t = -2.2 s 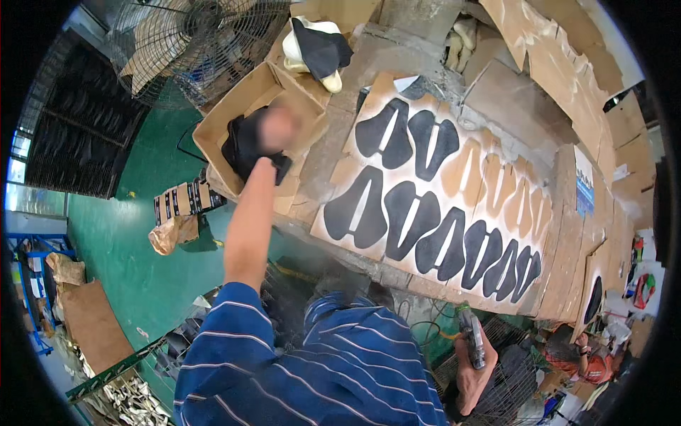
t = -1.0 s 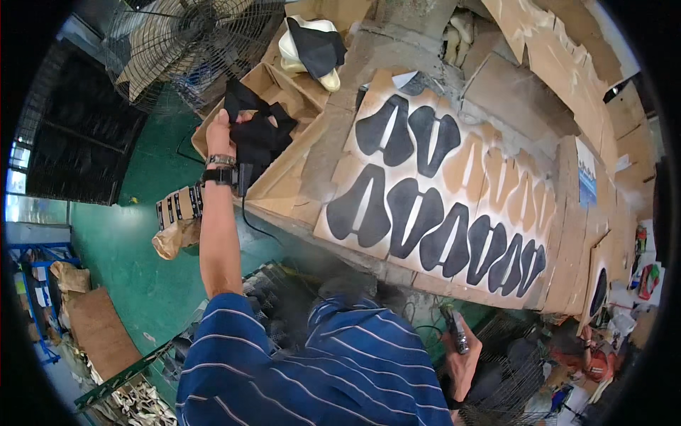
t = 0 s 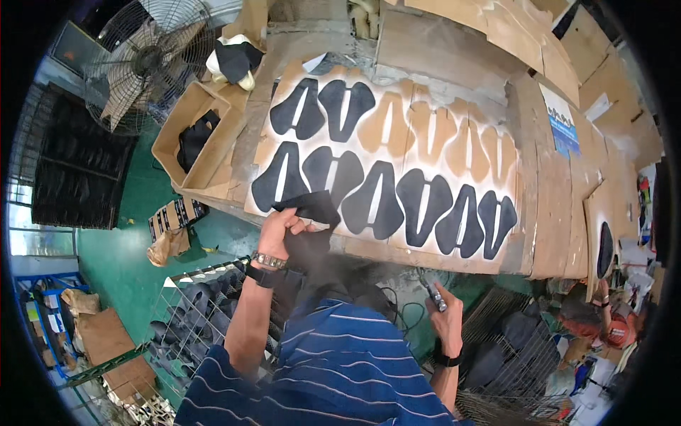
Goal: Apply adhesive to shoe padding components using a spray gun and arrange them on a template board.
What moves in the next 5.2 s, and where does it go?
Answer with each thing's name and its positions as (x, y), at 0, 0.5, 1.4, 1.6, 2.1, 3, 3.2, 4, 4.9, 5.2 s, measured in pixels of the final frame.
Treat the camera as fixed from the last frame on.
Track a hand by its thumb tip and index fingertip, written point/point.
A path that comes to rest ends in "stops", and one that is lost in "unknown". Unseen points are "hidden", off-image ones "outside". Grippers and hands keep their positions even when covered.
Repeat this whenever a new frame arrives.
spray gun with green collar: (434, 294) (431, 271) (419, 273) (421, 275) (423, 271) stops
black slotted shoe pad: (311, 222) (345, 151) (400, 90) (395, 116) (393, 117) (390, 127) (388, 129) (387, 130) (384, 134) (384, 137)
left hand: (293, 202)/(282, 223) (325, 123)/(320, 148) (400, 105)/(398, 96) (386, 147)/(392, 131) (400, 143)/(399, 136) (380, 142)/(380, 135) (364, 139)/(354, 135) (361, 142)/(354, 142) (389, 103)/(390, 97) (390, 102)/(388, 99)
right hand: (430, 302)/(438, 284) (428, 274)/(430, 263) (423, 280)/(424, 273) (425, 283)/(425, 276) (428, 279)/(426, 274) stops

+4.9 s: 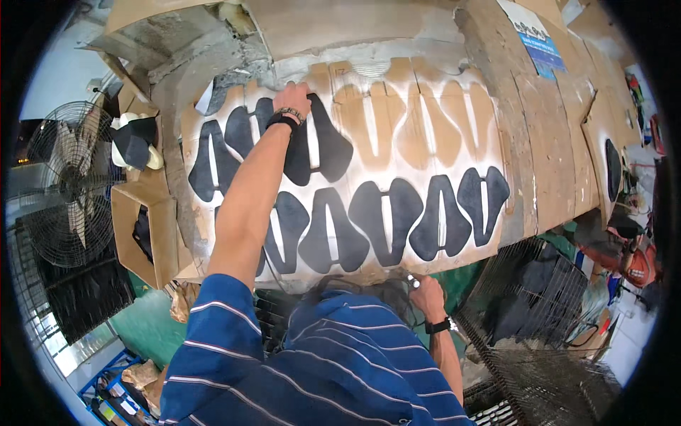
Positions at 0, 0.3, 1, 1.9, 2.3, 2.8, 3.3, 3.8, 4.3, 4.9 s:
spray gun with green collar: (413, 281) (413, 282) (413, 280) (433, 296) (435, 294) (452, 291) (440, 288) (442, 295) (437, 333) (438, 337)
left hand: (308, 102)/(306, 93) (309, 98)/(306, 95) (325, 149)/(320, 129) (306, 145)/(301, 139) (336, 164)/(337, 158) (299, 93)/(301, 90) (301, 94)/(301, 92) (327, 141)/(318, 118) (349, 178)/(328, 151) (352, 124)/(323, 98)
right hand: (416, 289)/(413, 277) (416, 290)/(413, 277) (417, 288)/(413, 276) (427, 304)/(436, 286) (430, 303)/(439, 284) (447, 298)/(457, 276) (434, 298)/(444, 275) (436, 304)/(446, 280) (428, 346)/(439, 309) (431, 352)/(439, 310)

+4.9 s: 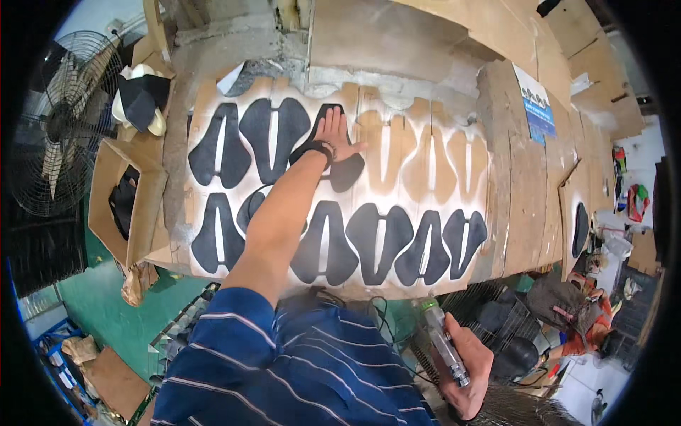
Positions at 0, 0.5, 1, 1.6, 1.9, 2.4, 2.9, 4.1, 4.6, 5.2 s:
spray gun with green collar: (445, 342) (449, 361) (504, 396) (447, 321) (447, 306) (454, 304) (459, 319) (438, 326) (455, 329) (461, 326)
left hand: (365, 146)/(342, 114) (358, 198)/(344, 167) (362, 198)/(349, 167) unknown
right hand: (436, 356)/(449, 319) (441, 379)/(457, 339) (484, 401)/(524, 362) (430, 343)/(452, 289) (438, 324)/(453, 276) (436, 322)/(459, 273) (442, 335)/(465, 287) (431, 350)/(440, 293) (448, 349)/(454, 300) (450, 346)/(464, 294)

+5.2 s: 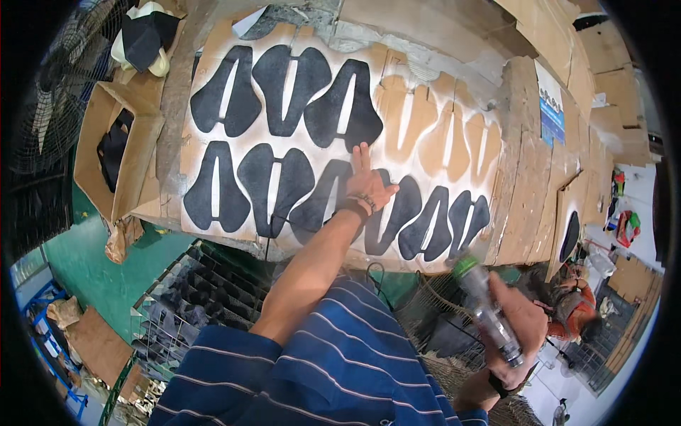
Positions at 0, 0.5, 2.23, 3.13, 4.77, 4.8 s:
left hand: (396, 188)/(371, 180) (396, 188)/(369, 178) (390, 192)/(367, 177) (288, 251)/(273, 267) (287, 244)/(277, 263) (287, 244)/(278, 263)
right hand: (474, 330)/(493, 278) (479, 315)/(495, 269) (481, 324)/(499, 279) (468, 330)/(487, 282) (486, 326)/(503, 290) (487, 326)/(503, 292)

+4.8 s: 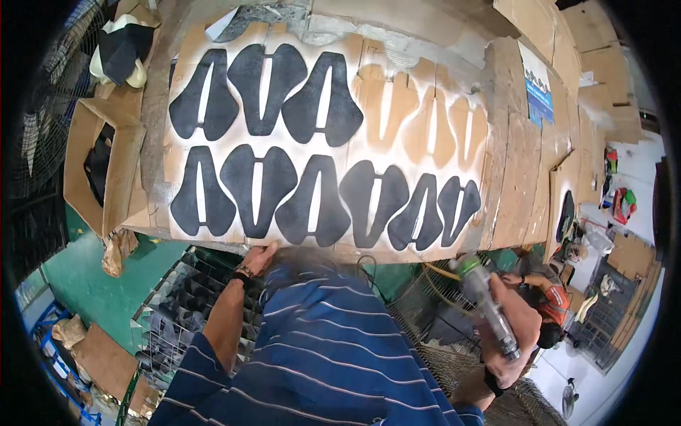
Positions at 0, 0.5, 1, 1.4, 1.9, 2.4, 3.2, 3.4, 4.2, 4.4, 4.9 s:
spray gun with green collar: (488, 306) (493, 281) (499, 277) (471, 294) (451, 322) (473, 313) (484, 311) (463, 312) (427, 300) (424, 297) (413, 291)
black slotted shoe pad: hidden hidden hidden hidden hidden hidden hidden hidden (118, 139) (115, 145) (90, 151)
left hand: (276, 243)/(269, 262) (276, 243)/(266, 263) (277, 243)/(269, 261) (277, 244)/(265, 264) (276, 243)/(266, 262) (275, 240)/(266, 262) (271, 253)/(269, 268) (224, 233)/(229, 244) (132, 152)/(128, 147) (129, 153)/(127, 153) (74, 159)/(84, 154)
right hand: (481, 317)/(496, 279) (471, 295)/(500, 252) (480, 287)/(501, 247) (458, 328)/(471, 266) (455, 336)/(460, 290) (459, 327)/(474, 289) (474, 324)/(489, 296) (458, 329)/(461, 294) (413, 315)/(423, 286) (410, 308)/(424, 279) (403, 307)/(408, 278)

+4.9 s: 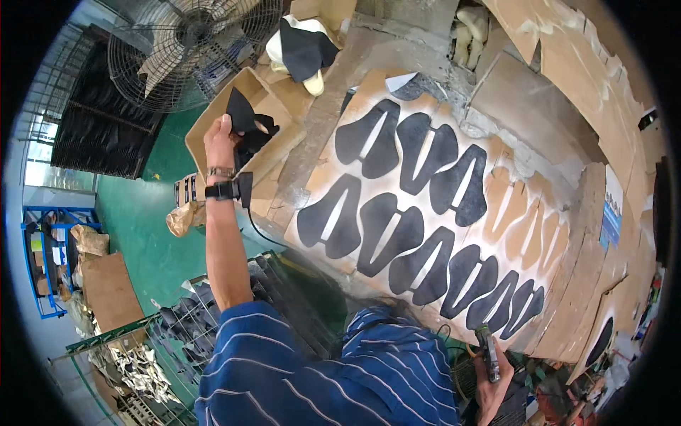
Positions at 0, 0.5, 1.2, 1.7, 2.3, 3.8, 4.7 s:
spray gun with green collar: (488, 353) (482, 364) (471, 343) (472, 344) (470, 346) (469, 341) (471, 340)
black slotted shoe pad: (246, 119) (327, 204) (417, 326) (457, 276) (516, 196) (517, 186) (516, 184)
left hand: (227, 115)/(236, 118) (271, 158)/(311, 170) (395, 333)/(421, 331) (470, 265)/(475, 262) (530, 175)/(526, 191) (460, 231)/(468, 217) (496, 195)/(483, 181)
right hand: (478, 363)/(487, 342) (473, 374)/(485, 355) (468, 350)/(472, 338) (472, 348)/(475, 336) (468, 351)/(472, 340) (471, 349)/(471, 345) (473, 348)/(471, 338)

